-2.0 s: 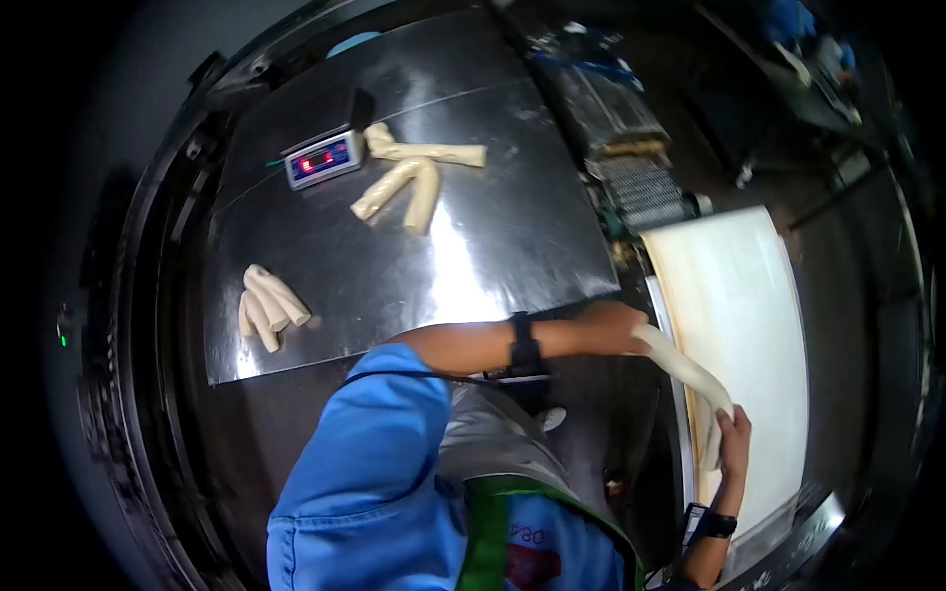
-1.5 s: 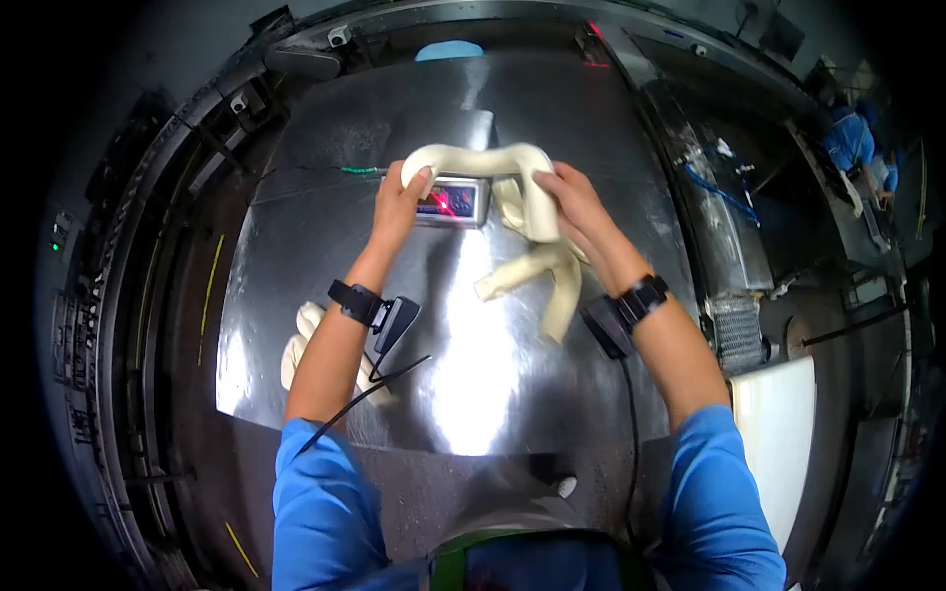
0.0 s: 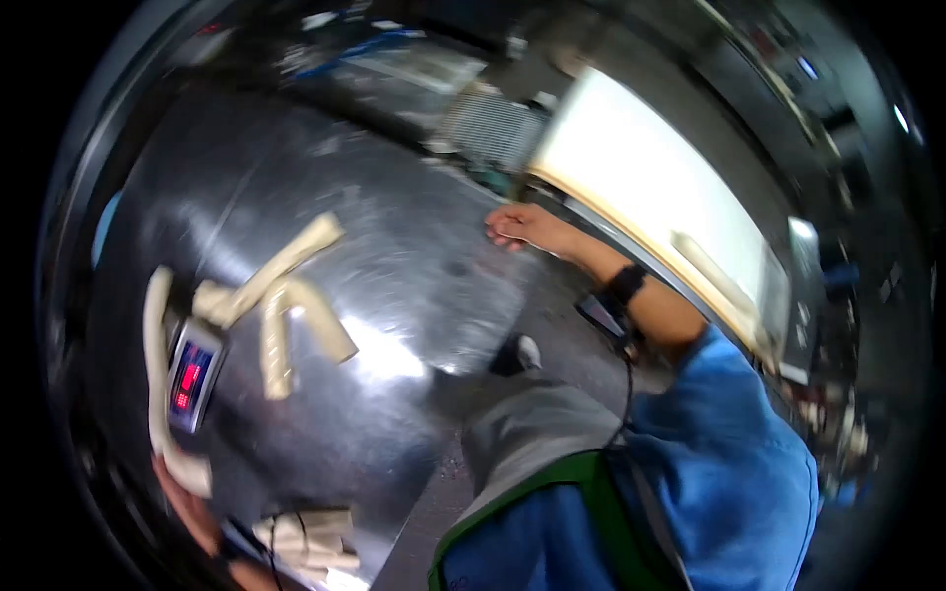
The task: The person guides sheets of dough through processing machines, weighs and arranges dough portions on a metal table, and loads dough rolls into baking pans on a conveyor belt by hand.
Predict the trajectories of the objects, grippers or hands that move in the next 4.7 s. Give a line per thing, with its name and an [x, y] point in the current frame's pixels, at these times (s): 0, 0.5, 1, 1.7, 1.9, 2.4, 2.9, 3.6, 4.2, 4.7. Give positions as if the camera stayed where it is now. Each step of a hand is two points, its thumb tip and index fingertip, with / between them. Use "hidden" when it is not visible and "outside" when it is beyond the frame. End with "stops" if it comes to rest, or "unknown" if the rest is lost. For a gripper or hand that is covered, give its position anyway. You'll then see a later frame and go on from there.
long dough roll: [157, 387] [326, 399] [309, 407] stops
long dough roll: [714, 273] [701, 247] [667, 297] [100, 351] [122, 352] [127, 350] [132, 341] [268, 236] [187, 120] [187, 120]
long dough roll: hidden hidden hidden hidden hidden hidden hidden [609, 215] [642, 183] [618, 224]
left hand: [175, 467]/[162, 449] [340, 409]/[343, 418] [569, 322]/[534, 234] [120, 339]/[121, 354] [138, 357]/[132, 371] [107, 417]/[105, 423] [153, 357]/[131, 371] [151, 302]/[150, 293] [469, 205]/[474, 173] [531, 237]/[549, 210]
right hand: [498, 227]/[489, 222] [696, 264]/[701, 245] [663, 266]/[632, 216] [334, 291]/[314, 274] [374, 274]/[363, 265] [307, 292]/[298, 282] [184, 367]/[155, 343] [292, 107]/[302, 116] [620, 232]/[621, 202] [675, 233]/[662, 215]

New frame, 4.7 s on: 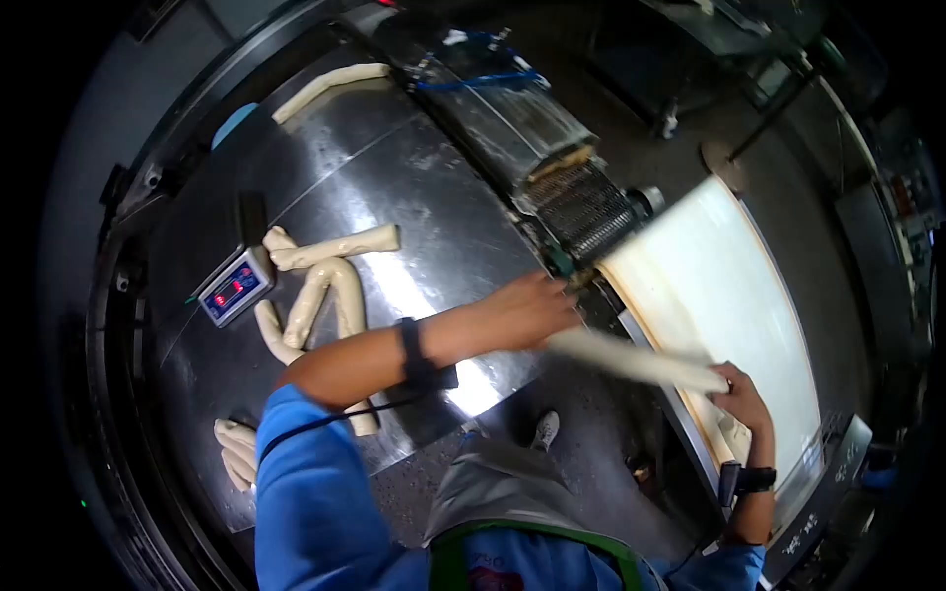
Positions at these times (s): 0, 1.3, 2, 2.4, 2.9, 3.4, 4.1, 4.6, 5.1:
long dough roll: [636, 362] [300, 105] stops
long dough roll: [735, 439] [721, 390] [671, 360] [521, 438] [303, 118] stops
long dough roll: hidden [776, 498] hidden hidden hidden [720, 412] [687, 356] [538, 321] [329, 165]
left hand: [545, 334]/[574, 317] [669, 334]/[684, 303] [658, 376]/[688, 347] [369, 435]/[375, 400] [237, 193]/[241, 194] [484, 244]/[492, 242] [675, 327]/[692, 308] [426, 309]/[434, 277] [233, 185]/[214, 166]
right hand: [708, 392]/[706, 367] [737, 461]/[753, 443] [722, 403]/[731, 381] [643, 413]/[627, 380] [428, 215]/[433, 196] [710, 431]/[738, 413] [731, 432]/[746, 413] [687, 353]/[678, 352] [414, 141]/[419, 143]

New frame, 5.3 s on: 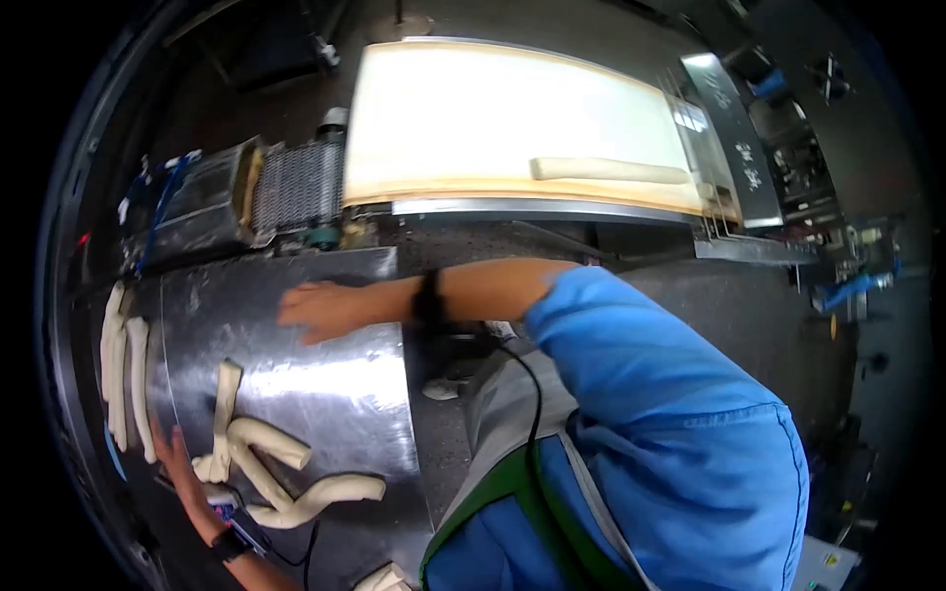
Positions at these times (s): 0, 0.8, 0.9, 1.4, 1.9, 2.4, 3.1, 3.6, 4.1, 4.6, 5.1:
long dough roll: [609, 170] [555, 191] [539, 265] [140, 368] stops
left hand: [169, 431]/[150, 420] [481, 229]/[471, 216] [452, 300]/[442, 291] outside outside outside outside unknown
right hand: [306, 336]/[286, 317] [619, 197]/[592, 182] [609, 202]/[575, 196] [344, 420]/[323, 407] outside outside outside outside outside [187, 569]/[186, 564] [186, 561]/[187, 558]

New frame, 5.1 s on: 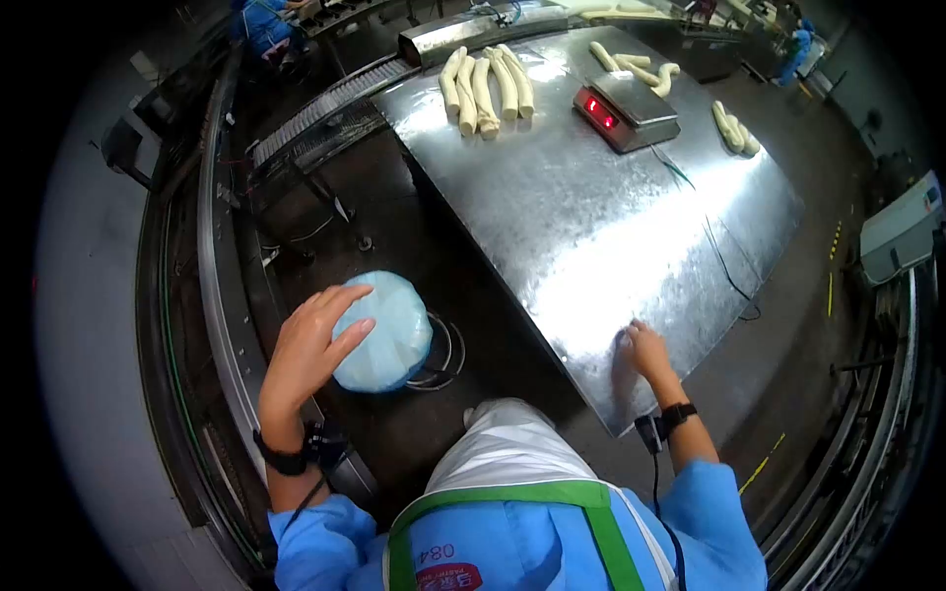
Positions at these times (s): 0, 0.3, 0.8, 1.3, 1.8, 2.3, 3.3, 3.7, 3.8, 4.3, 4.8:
left hand: [370, 324]/[365, 291] [396, 175]/[399, 155] [430, 92]/[434, 85] [400, 95]/[406, 97] [392, 106]/[397, 111] [412, 105]/[423, 98] [451, 57]/[461, 36] [475, 43]/[484, 32] [477, 40]/[485, 34] [444, 76]/[453, 67] [457, 100]/[472, 91]
right hand: [630, 346]/[628, 332] [624, 334]/[628, 323] [618, 326]/[629, 316] [458, 119]/[468, 115] [445, 120]/[456, 112] [463, 96]/[473, 87] [469, 47]/[468, 40] [479, 40]/[485, 35] [483, 38]/[489, 35] [536, 52]/[544, 56] [487, 118]/[497, 120]

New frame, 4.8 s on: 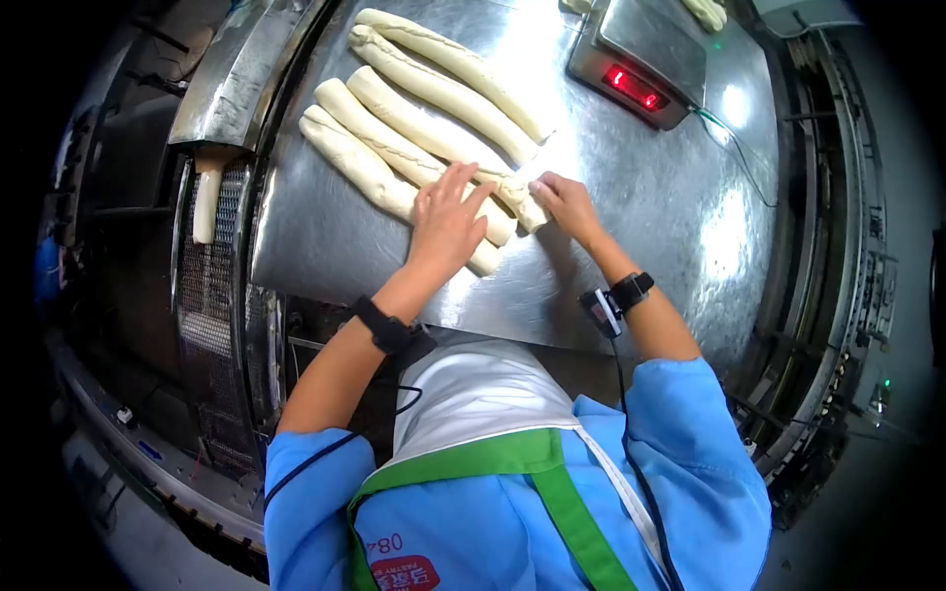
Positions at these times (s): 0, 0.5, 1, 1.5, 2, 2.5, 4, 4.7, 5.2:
long dough roll: [207, 202] [207, 202] [207, 202] [183, 289] [188, 341] [322, 238] [384, 194] stops
long dough roll: hidden hidden hidden hidden [184, 210] [184, 210] [304, 216] [362, 231] [382, 236]
left hand: [479, 216]/[487, 180] [495, 197]/[511, 166] [473, 206]/[488, 183] [212, 296]/[188, 288] [193, 352]/[194, 344] [339, 215]/[364, 202] [375, 255]/[378, 239] [311, 219]/[305, 212] [266, 203]/[271, 207]
right hand: [531, 199]/[533, 183] [538, 170]/[537, 164] [532, 252]/[534, 267] [544, 14]/[553, 18] [438, 234]/[429, 198] [461, 210]/[461, 179] [424, 229]/[408, 197] [426, 252]/[411, 227] [442, 258]/[431, 234]

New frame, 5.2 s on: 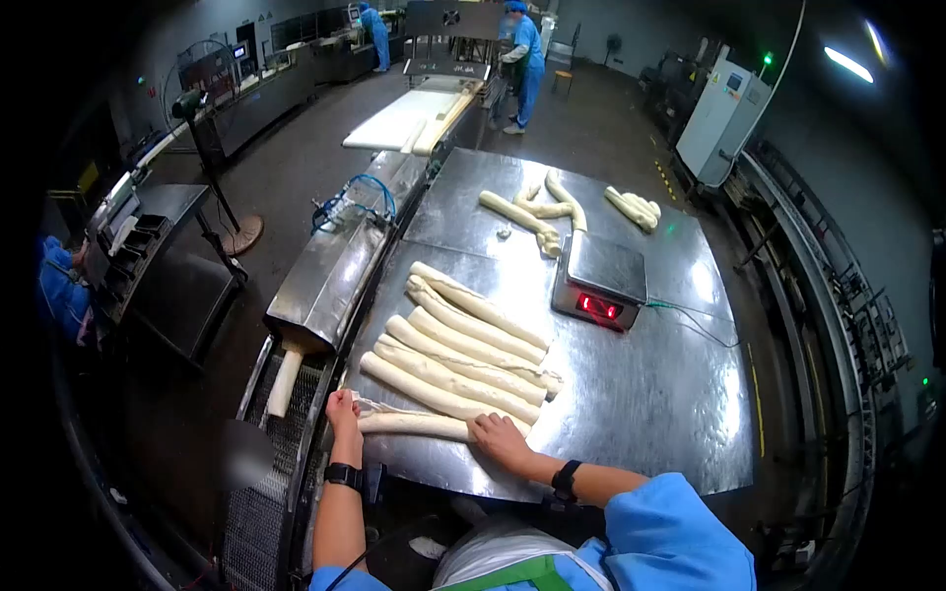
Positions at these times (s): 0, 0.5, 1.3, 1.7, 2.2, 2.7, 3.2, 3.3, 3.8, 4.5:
long dough roll: [284, 383] [284, 383] [258, 435] [250, 459] [346, 415] [449, 296] [476, 310] stops
long dough roll: hidden hidden hidden [289, 380] [289, 380] [289, 380] [284, 398] [281, 402] [266, 427] outside
left hand: [346, 388]/[349, 392] [294, 376]/[296, 377] [268, 468]/[248, 448] [248, 477]/[251, 474] [363, 415]/[363, 390] [411, 349]/[408, 336] [289, 423]/[268, 401] [281, 437]/[260, 415] [268, 463]/[277, 462] [183, 564]/[191, 527]
right hand: [481, 440]/[473, 423] [477, 442]/[472, 423] [489, 315]/[493, 297] [476, 448]/[454, 426] [408, 443]/[395, 414] [522, 334]/[516, 306] [501, 330]/[496, 309] [488, 322]/[473, 305] [479, 436]/[459, 407] [499, 444]/[480, 412]

